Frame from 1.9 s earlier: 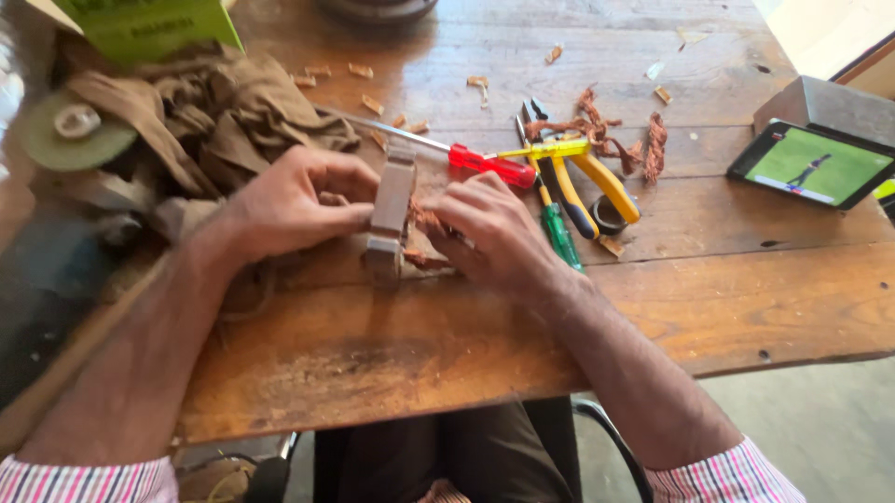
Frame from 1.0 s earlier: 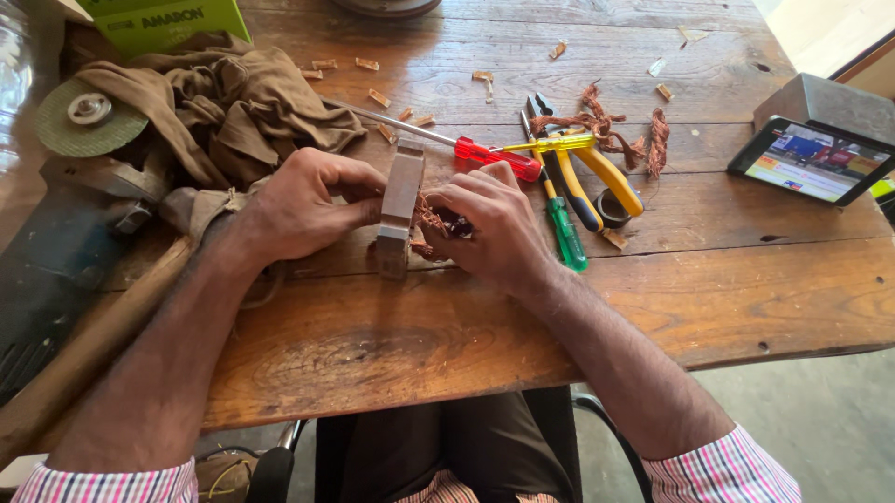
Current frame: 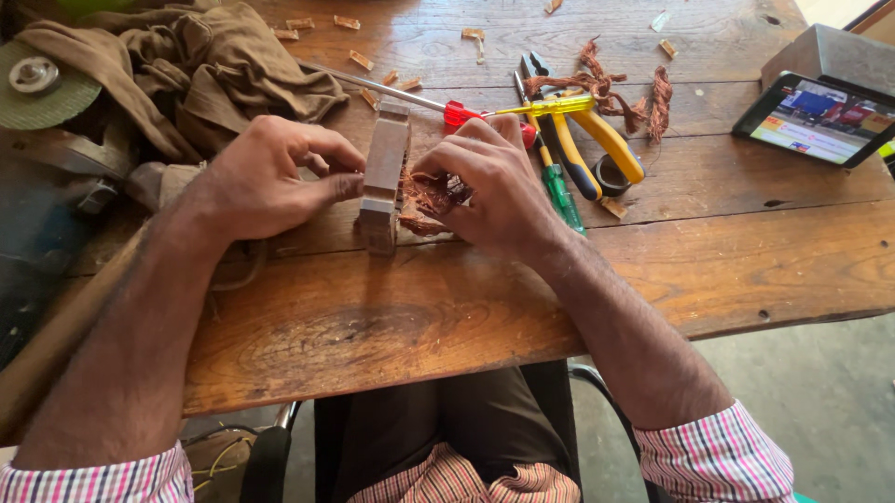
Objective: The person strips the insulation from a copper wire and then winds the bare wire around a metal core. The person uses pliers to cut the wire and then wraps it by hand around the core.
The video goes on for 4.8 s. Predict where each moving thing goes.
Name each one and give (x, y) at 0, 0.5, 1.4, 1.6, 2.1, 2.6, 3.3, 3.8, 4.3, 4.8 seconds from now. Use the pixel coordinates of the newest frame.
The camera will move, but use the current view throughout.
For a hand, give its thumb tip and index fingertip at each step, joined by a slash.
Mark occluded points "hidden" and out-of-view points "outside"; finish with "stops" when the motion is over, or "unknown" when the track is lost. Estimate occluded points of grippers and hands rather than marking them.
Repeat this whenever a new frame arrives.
left hand: (362, 191)/(373, 174) (363, 186)/(366, 173) (358, 190)/(363, 182) (359, 189)/(362, 179) (356, 192)/(350, 178) (359, 192)/(368, 173) (358, 187)/(363, 177) (358, 184)/(364, 173) (351, 194)/(357, 184) (363, 194)/(367, 175)
right hand: (438, 205)/(422, 174) (423, 191)/(431, 172) (424, 223)/(428, 189) (418, 215)/(415, 180) (427, 197)/(414, 187) (436, 220)/(412, 180) (438, 208)/(413, 181) (425, 201)/(414, 180) (421, 200)/(414, 180) (428, 212)/(415, 180)

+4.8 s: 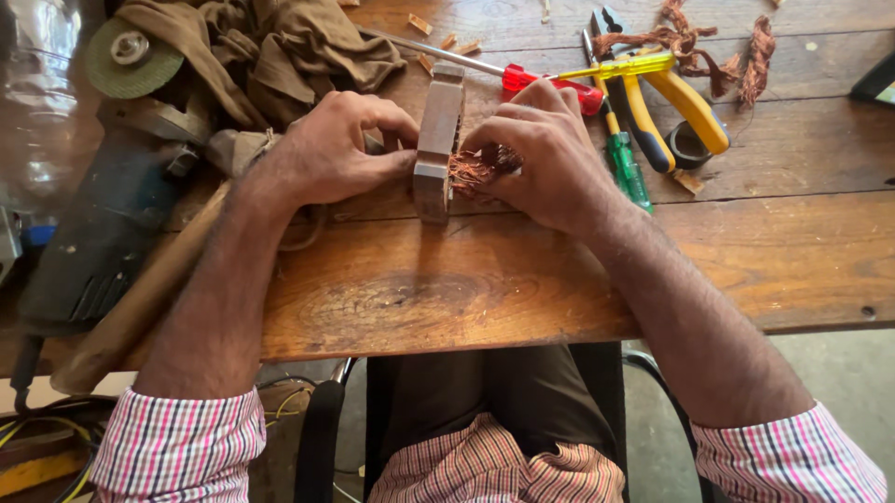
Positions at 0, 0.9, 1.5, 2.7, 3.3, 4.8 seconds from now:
laminated metal stator core: (439, 141) (441, 143) (441, 142) (433, 142) (392, 146) (447, 131)
bundle of copper winding wire: (478, 168) (480, 161) (486, 166) (473, 169) (443, 168) (491, 150)
left hand: (417, 163)/(423, 144) (420, 162)/(421, 149) (415, 164)/(422, 146) (413, 159)/(416, 151) (382, 164)/(410, 152) (414, 153)/(415, 143)
right hand: (482, 183)/(470, 148) (464, 175)/(478, 160) (491, 176)/(479, 157) (487, 178)/(468, 147) (466, 185)/(458, 133) (481, 170)/(480, 137)

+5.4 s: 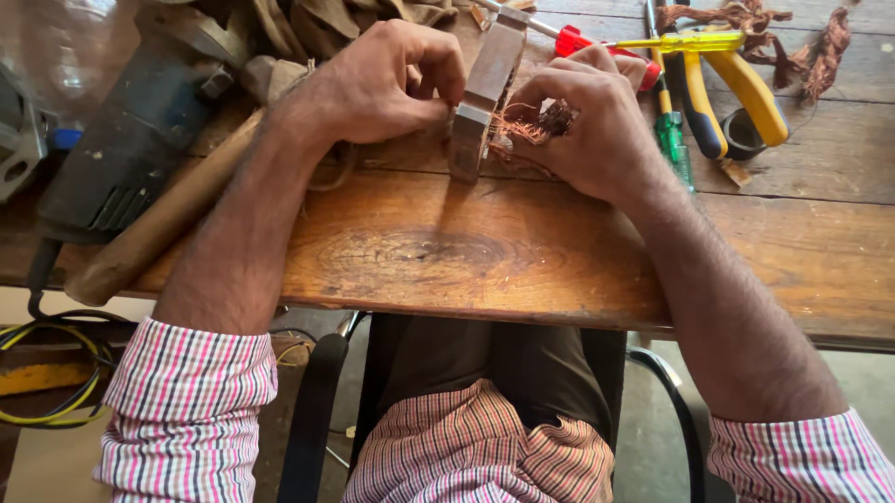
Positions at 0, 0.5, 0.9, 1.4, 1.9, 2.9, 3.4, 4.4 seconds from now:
left hand: (449, 113)/(451, 102) (455, 102)/(469, 93) (445, 99)/(463, 96) (447, 141)/(462, 102) (453, 112)/(464, 102) (450, 105)/(456, 95) (446, 111)/(448, 99) (437, 100)/(446, 94)

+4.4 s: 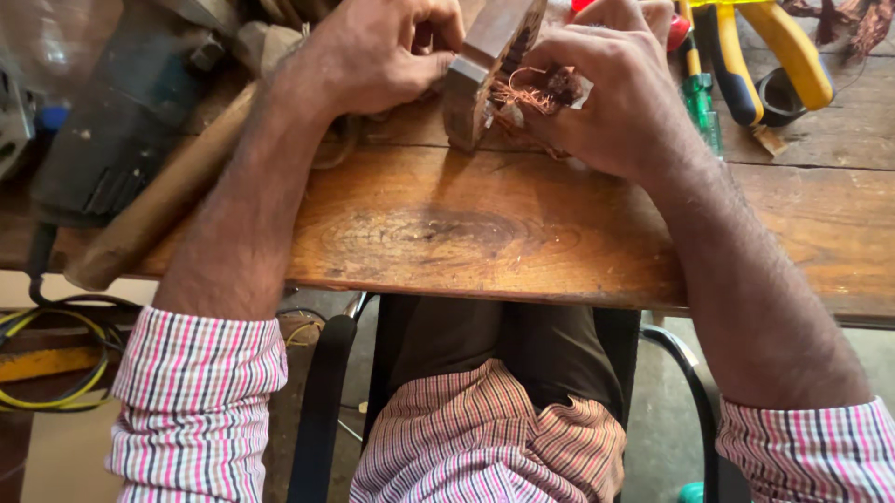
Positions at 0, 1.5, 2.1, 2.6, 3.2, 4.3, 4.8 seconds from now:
laminated metal stator core: (491, 64) (498, 59) (497, 53) (493, 63) (492, 56) (485, 45) (477, 49)
bundle of copper winding wire: (533, 94) (546, 79) (537, 94) (528, 112) (539, 80) (520, 91) (519, 81)
left hand: (444, 66)/(453, 60) (478, 70)/(490, 58) (455, 55)/(476, 41) (446, 56)/(453, 48) (444, 68)/(449, 62) (432, 56)/(443, 37) (459, 78)/(455, 51)
right hand: (529, 109)/(535, 87) (528, 86)/(540, 60) (527, 114)/(524, 83) (534, 125)/(534, 97) (529, 99)/(535, 79) (538, 100)/(514, 70) (530, 91)/(531, 75)

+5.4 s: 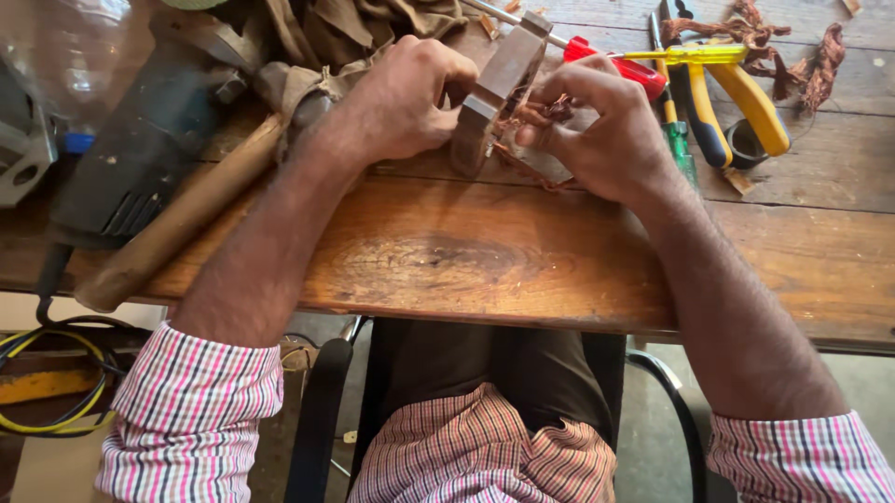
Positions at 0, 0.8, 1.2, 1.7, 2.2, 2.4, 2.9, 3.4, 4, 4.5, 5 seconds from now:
bundle of copper winding wire: (541, 112) (548, 102) (535, 134) (534, 130) (538, 123) (535, 124) (532, 122) (531, 123) (533, 119) (532, 121) (540, 128)
left hand: (471, 115)/(471, 100) (481, 115)/(474, 96) (471, 118)/(479, 111) (463, 123)/(475, 110) (455, 109)/(467, 107) (464, 103)/(475, 107) (480, 133)/(487, 108) (488, 119)/(495, 108) (495, 132)/(518, 105) (506, 144)/(516, 104) (503, 130)/(478, 114)
right hand: (517, 135)/(535, 109) (536, 110)/(544, 94) (534, 140)/(543, 117) (528, 139)/(536, 115) (532, 141)/(543, 114) (523, 135)/(538, 114) (521, 135)/(535, 111) (522, 137)/(526, 112) (534, 137)/(532, 108) (527, 136)/(526, 110) (518, 131)/(533, 120)

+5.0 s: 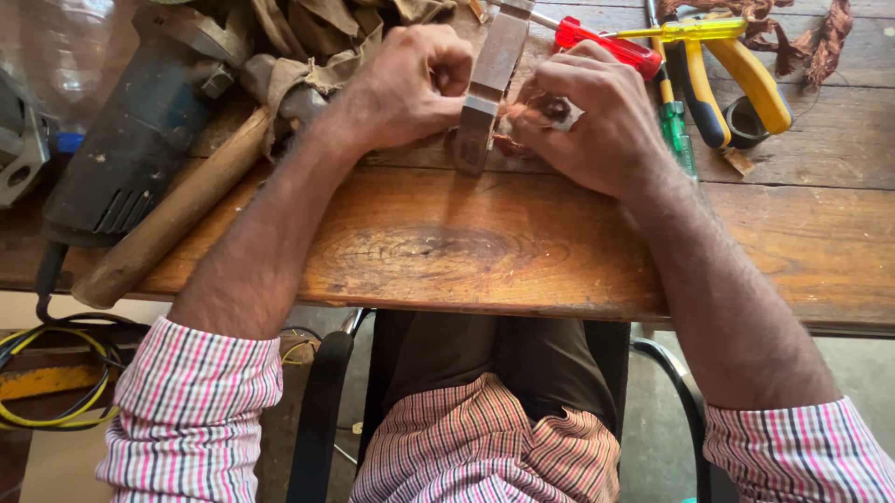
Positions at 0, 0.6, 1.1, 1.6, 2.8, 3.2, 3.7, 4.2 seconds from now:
bundle of copper winding wire: (533, 112) (523, 117) (523, 117) (517, 119) (518, 124) (535, 124) (522, 126) (523, 128)
left hand: (496, 115)/(470, 100) (456, 101)/(460, 88) (449, 97)/(462, 87) (446, 93)/(447, 86) (451, 94)/(464, 69) (459, 98)/(459, 82) (451, 97)/(456, 84) (457, 96)/(463, 85)
right hand: (510, 116)/(525, 104) (516, 128)/(523, 96) (511, 128)/(526, 108) (509, 130)/(524, 103) (520, 141)/(519, 106) (527, 139)/(522, 111) (531, 137)/(514, 107) (517, 143)/(515, 107)

